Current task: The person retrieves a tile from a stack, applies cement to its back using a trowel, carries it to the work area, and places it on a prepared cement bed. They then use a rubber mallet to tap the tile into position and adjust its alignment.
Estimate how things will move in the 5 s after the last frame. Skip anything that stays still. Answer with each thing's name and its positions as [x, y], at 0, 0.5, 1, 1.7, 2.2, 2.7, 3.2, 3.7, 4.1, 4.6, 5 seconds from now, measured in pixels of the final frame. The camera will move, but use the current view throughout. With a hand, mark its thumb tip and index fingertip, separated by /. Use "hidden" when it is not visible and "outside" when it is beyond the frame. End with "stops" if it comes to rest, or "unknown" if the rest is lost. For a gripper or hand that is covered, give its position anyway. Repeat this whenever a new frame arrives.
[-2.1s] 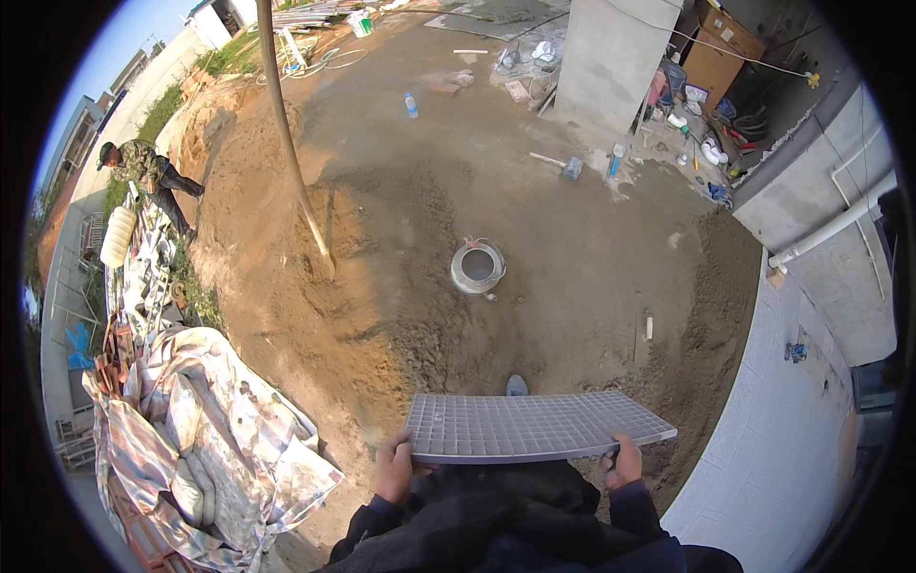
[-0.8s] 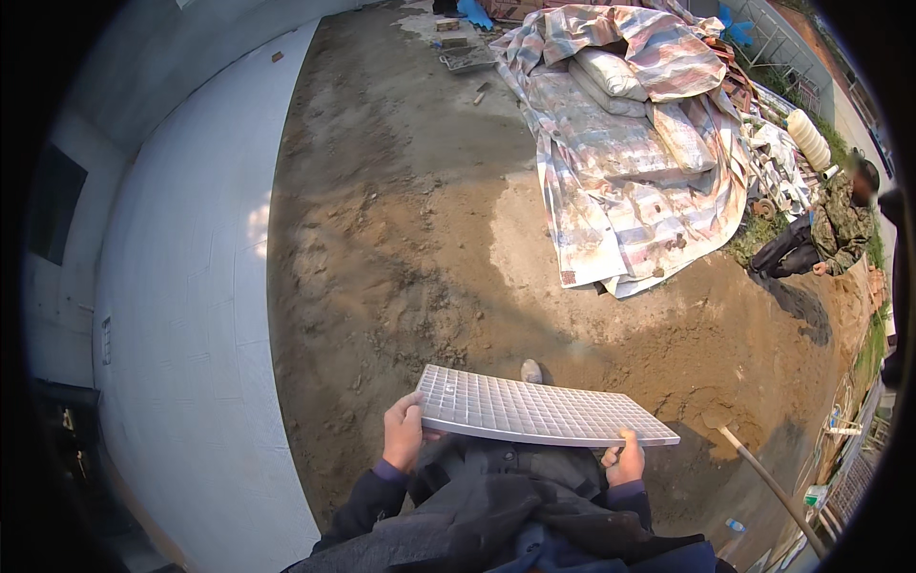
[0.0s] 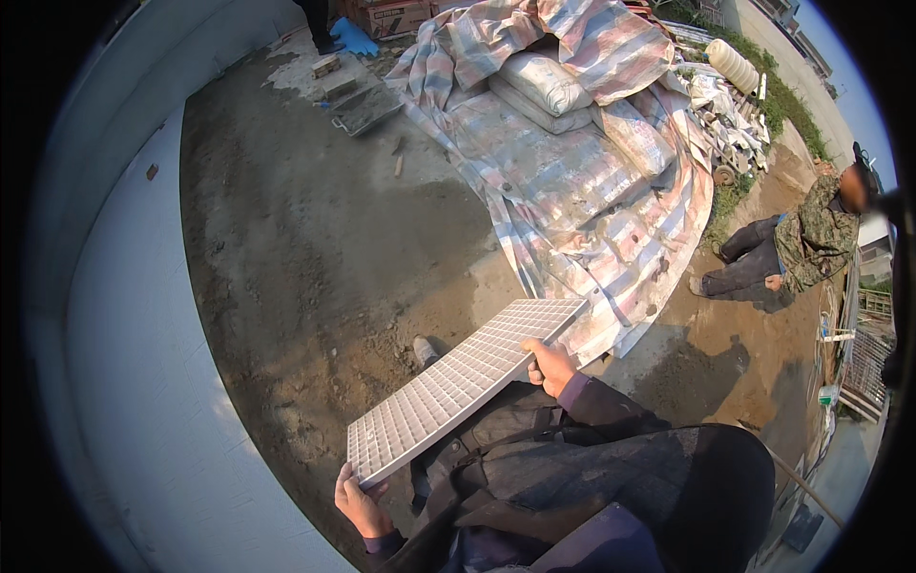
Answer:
rectangular tile with grid-patterned back: [455, 384] [431, 248] [341, 180] [286, 112] [293, 85] [336, 81] [341, 94] stops
blue-handled trowel: hidden [342, 99] [342, 99] [342, 99] [342, 99] [342, 99] [342, 99] [335, 112] [335, 119] [379, 117] [364, 118]
left hand: [347, 479]/[348, 463] [283, 248]/[296, 243] [225, 158]/[234, 159] [220, 80]/[226, 82] [249, 54]/[253, 57] [302, 46]/[305, 49] [301, 64]/[305, 66] [302, 75]/[305, 79] [303, 62]/[305, 63] [319, 71]/[320, 74] [322, 73]/[323, 77]
right hand: [526, 345]/[532, 347] [487, 181]/[492, 192] [370, 106]/[374, 112] [308, 62]/[308, 66] [307, 54]/[304, 57] [335, 61]/[334, 63] [332, 85]/[332, 87] [330, 107]/[330, 111] [328, 115]/[326, 122] [364, 119]/[365, 120] [356, 113]/[353, 120]

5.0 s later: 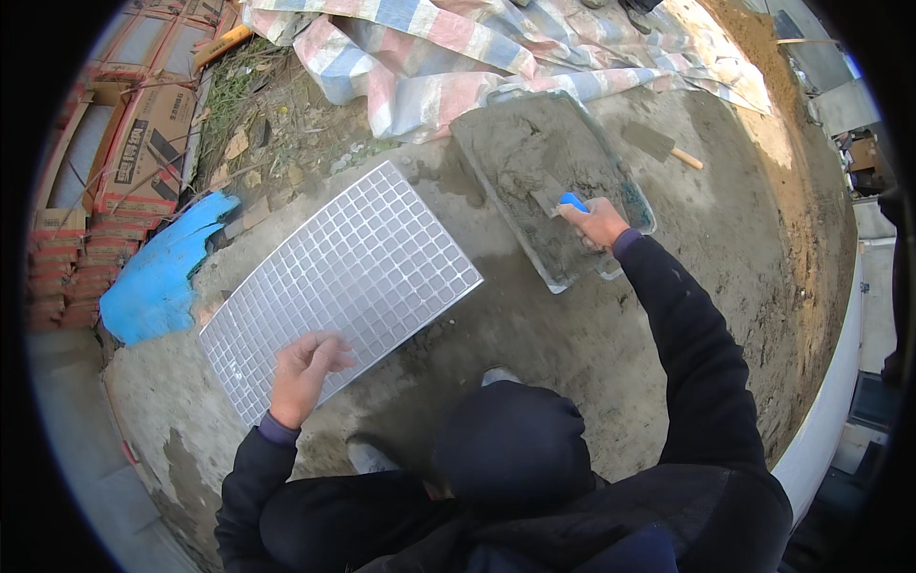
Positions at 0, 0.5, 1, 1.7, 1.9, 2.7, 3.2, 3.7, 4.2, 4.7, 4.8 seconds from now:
blue-handled trowel: [554, 201] [551, 187] [477, 214] [460, 219] [584, 140] [545, 195] [550, 166] [402, 236] [420, 230] [480, 195] [499, 184]
left hand: [329, 343]/[342, 341] [276, 344]/[292, 340] [312, 415]/[334, 423] [273, 423]/[285, 413] [272, 424]/[285, 415] [267, 426]/[276, 417] [273, 423]/[283, 414] stops
right hand: [561, 212]/[579, 225] [570, 210]/[572, 227] [496, 288]/[517, 273] [494, 294]/[510, 269] [596, 189]/[617, 184] [566, 212]/[570, 231] [569, 229]/[581, 226] [434, 305]/[450, 282] [437, 252]/[471, 234] [503, 208]/[529, 209] [514, 203]/[542, 210]

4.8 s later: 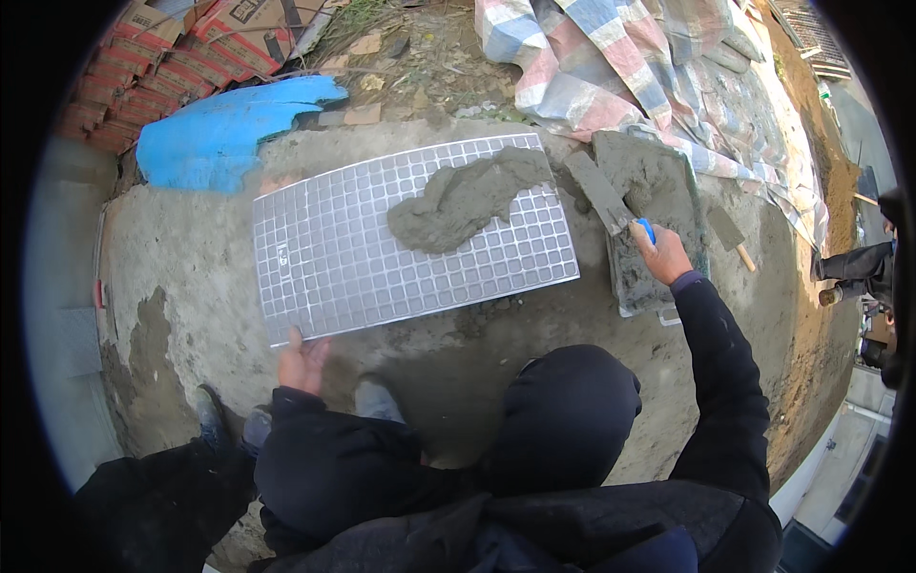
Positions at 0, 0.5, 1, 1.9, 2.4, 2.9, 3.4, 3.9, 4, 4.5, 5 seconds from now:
blue-handled trowel: [610, 203] [483, 233] [432, 259] [551, 269] [478, 239] [476, 215] [610, 211] [643, 229] [640, 232] [602, 209] [432, 246]
left hand: [290, 327]/[306, 324] [296, 331]/[315, 327] [307, 337]/[323, 344] [299, 319]/[310, 314] [303, 321]/[315, 316] [304, 323]/[316, 319] [293, 325]/[304, 320] [291, 325]/[285, 326] [291, 327]/[285, 324] [279, 328]/[290, 327] [282, 329]/[297, 326]
right hand: [629, 226]/[641, 243] [527, 247]/[560, 271] [456, 288]/[484, 308] [562, 314]/[589, 324] [504, 261]/[504, 293] [486, 251]/[518, 267] [621, 271]/[643, 279] [644, 244]/[656, 258] [649, 248]/[652, 269] [607, 293]/[624, 280] [465, 289]/[485, 296]

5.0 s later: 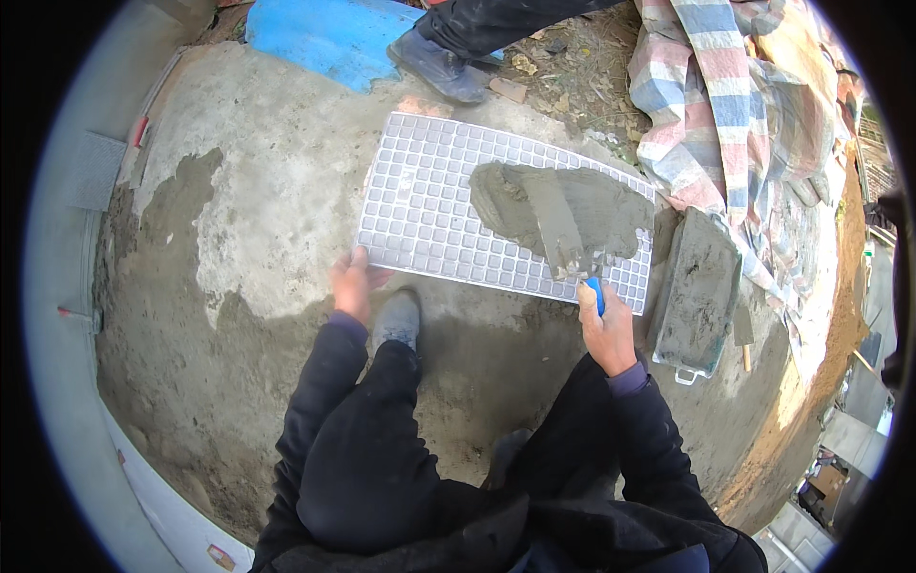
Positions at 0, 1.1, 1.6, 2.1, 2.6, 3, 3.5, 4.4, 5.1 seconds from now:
blue-handled trowel: [564, 241] [651, 240] [629, 229] [569, 231] [492, 224] [495, 203] [455, 211] [684, 315] [710, 308]
left hand: [359, 247]/[372, 250] [351, 248]/[359, 250] [355, 248]/[364, 252] [363, 250]/[373, 253] [364, 250]/[375, 254] [363, 250]/[375, 253] [362, 250]/[373, 255] [344, 241]/[351, 245] [345, 242]/[350, 246]
right hand: [581, 288]/[585, 300] [667, 266]/[668, 284] [651, 256]/[642, 285] [586, 273]/[597, 288] [513, 263]/[490, 286] [508, 247]/[538, 255] [470, 242]/[471, 271] [682, 328]/[691, 339] [715, 327]/[700, 338]

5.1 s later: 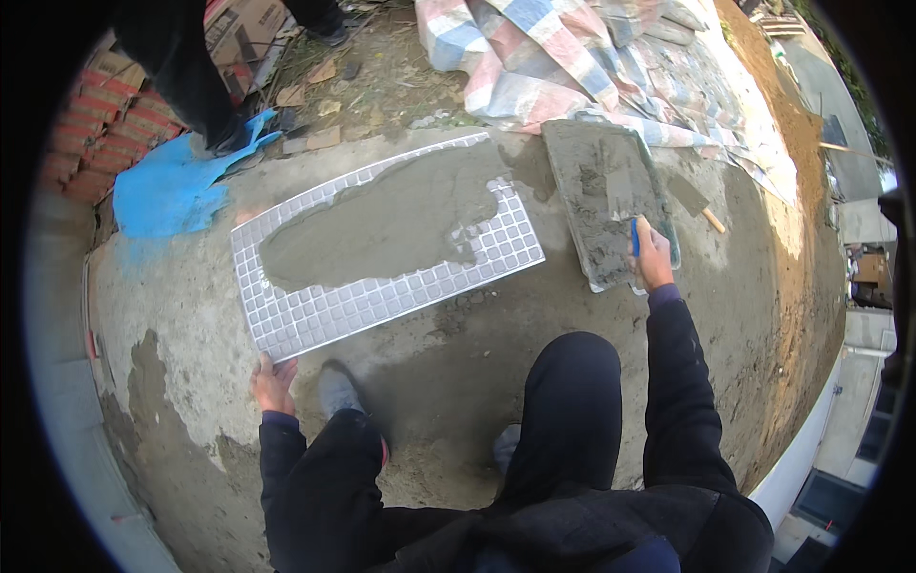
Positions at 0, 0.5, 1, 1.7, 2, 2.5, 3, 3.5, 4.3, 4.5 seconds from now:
rectangular tile with grid-patterned back: [381, 241] [367, 250] [365, 246] [355, 252] [357, 249] [358, 249] [352, 253] [348, 254] [373, 248] [376, 250]
blue-handled trowel: [623, 203] [328, 253] [315, 254] [291, 273] [291, 260] [330, 267] [310, 277] [318, 303] [417, 228] [501, 193]
right hand: [639, 219]/[632, 239] [369, 290]/[379, 268] [343, 281]/[376, 273] [320, 276]/[334, 305] [319, 282]/[351, 272] [363, 273]/[387, 301] [321, 253]/[362, 245] [346, 307]/[379, 294] [444, 265]/[479, 262] [517, 223]/[545, 230]

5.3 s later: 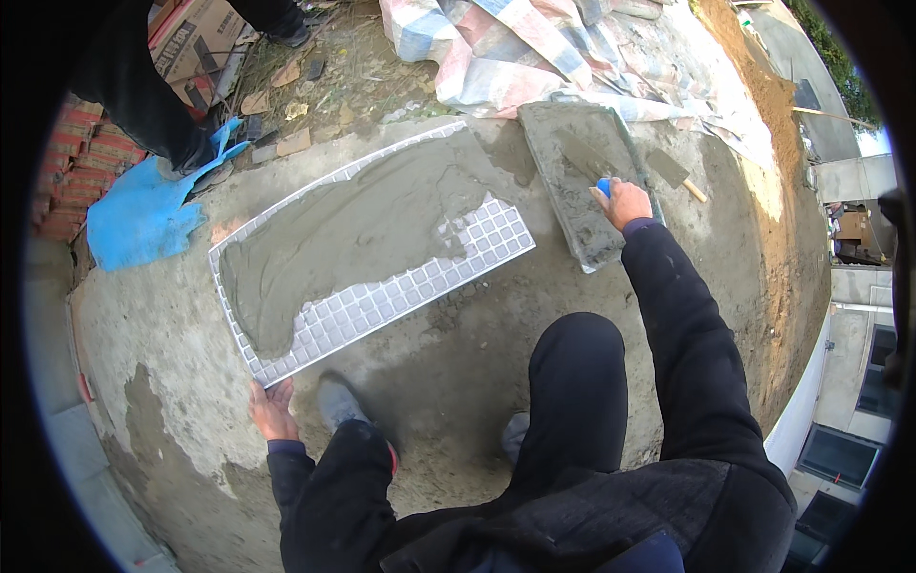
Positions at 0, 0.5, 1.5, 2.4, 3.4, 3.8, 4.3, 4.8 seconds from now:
rectangular tile with grid-patterned back: [364, 246] [364, 246] [351, 247] [353, 249] [365, 247] [356, 248] [352, 250] [342, 255]
blue-handled trowel: [591, 169] [582, 183] [422, 276] [391, 300] [497, 185] [446, 193] [354, 235] [272, 273]
right hand: [591, 190]/[616, 195] [608, 192]/[602, 213] [468, 275]/[477, 312] [419, 342]/[455, 337] [530, 193]/[536, 225] [481, 196]/[493, 228] [383, 234]/[413, 260] [291, 260]/[330, 277]

